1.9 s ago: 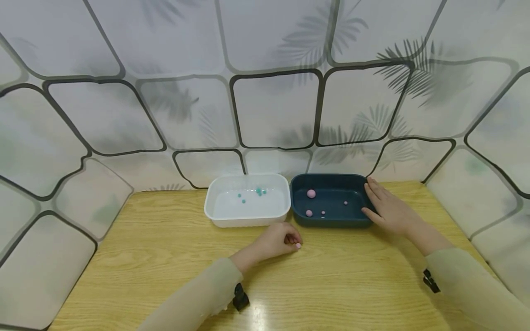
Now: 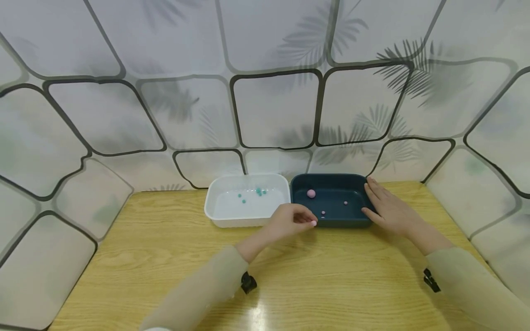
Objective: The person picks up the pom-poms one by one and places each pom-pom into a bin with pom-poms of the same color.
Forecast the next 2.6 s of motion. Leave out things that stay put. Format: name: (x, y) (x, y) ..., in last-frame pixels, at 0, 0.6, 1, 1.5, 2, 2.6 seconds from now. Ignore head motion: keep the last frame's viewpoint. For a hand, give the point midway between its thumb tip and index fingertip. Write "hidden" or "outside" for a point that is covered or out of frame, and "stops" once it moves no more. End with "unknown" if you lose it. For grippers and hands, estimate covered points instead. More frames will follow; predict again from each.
small pink pom-pom: (314, 222) (312, 195) (307, 187) (302, 184) stops
left hand: (316, 223) (313, 195) (308, 188) (304, 184) stops

